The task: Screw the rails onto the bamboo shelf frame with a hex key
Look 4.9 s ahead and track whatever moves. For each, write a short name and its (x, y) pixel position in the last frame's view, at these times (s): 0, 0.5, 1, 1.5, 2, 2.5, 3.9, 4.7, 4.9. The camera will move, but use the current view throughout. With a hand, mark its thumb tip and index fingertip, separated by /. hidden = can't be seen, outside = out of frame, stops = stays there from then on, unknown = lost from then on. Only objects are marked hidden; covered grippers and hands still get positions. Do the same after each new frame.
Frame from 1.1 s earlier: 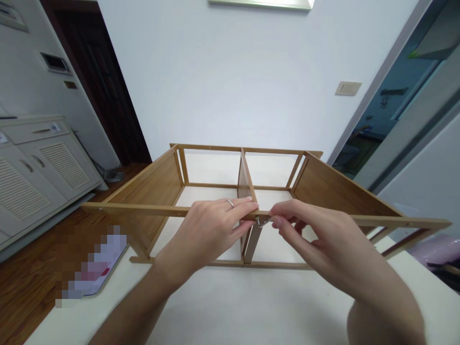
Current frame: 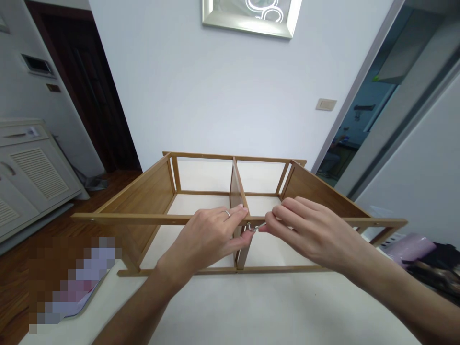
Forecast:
left hand: (250, 226)/(247, 214) (250, 232)/(246, 214) (239, 226)/(248, 214) (242, 224)/(250, 214) (240, 224)/(252, 214) (242, 223)/(251, 214) (244, 226)/(246, 215) (247, 222)/(245, 216) (247, 222)/(245, 216)
right hand: (271, 220)/(270, 225) (262, 237)/(271, 253) (256, 238)/(257, 256) (258, 241)/(249, 243) (258, 240)/(246, 239) (257, 242)/(248, 251) (224, 336)/(204, 324) (347, 246)/(354, 244) (346, 248)/(351, 245)

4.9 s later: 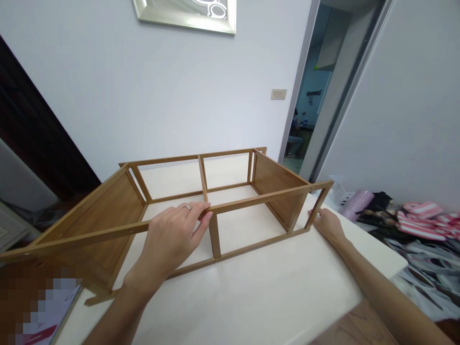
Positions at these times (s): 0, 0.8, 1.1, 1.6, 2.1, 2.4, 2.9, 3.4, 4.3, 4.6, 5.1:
left hand: (207, 212)/(206, 208) (198, 253)/(200, 261) (210, 264)/(207, 259) (212, 260)/(207, 261) (210, 261)/(208, 262) (207, 261)/(211, 259) (207, 261)/(211, 258) (207, 261)/(211, 258) (211, 251)/(212, 248) (206, 252)/(209, 246) (200, 251)/(201, 250)
right hand: (307, 213)/(311, 210) (325, 226)/(323, 224) (245, 247)/(247, 246) (231, 245)/(232, 249) (237, 245)/(229, 249) (236, 261)/(226, 267) (234, 257)/(226, 265) (231, 240)/(232, 242) (228, 235)/(228, 228) (229, 229)/(233, 227) (235, 223)/(236, 229)

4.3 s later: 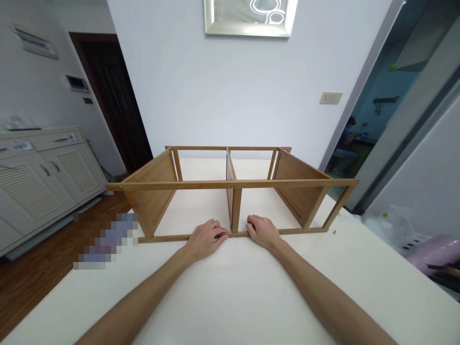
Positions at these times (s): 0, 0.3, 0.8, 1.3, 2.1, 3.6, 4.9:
bamboo shelf frame: (233, 190) (233, 190) (233, 190) (233, 190) (233, 190) (233, 190) (254, 186)
left hand: (225, 235)/(227, 234) (220, 234)/(224, 231) (216, 232)/(217, 232) (215, 233)/(217, 233) (216, 232)/(216, 233) (218, 235)/(221, 233) (273, 165)/(270, 155)
right hand: (243, 228)/(245, 222) (246, 223)/(250, 223) (253, 219)/(253, 225) (253, 219)/(252, 225) (253, 220)/(252, 226) (270, 215)/(265, 214) (270, 211)/(272, 228)

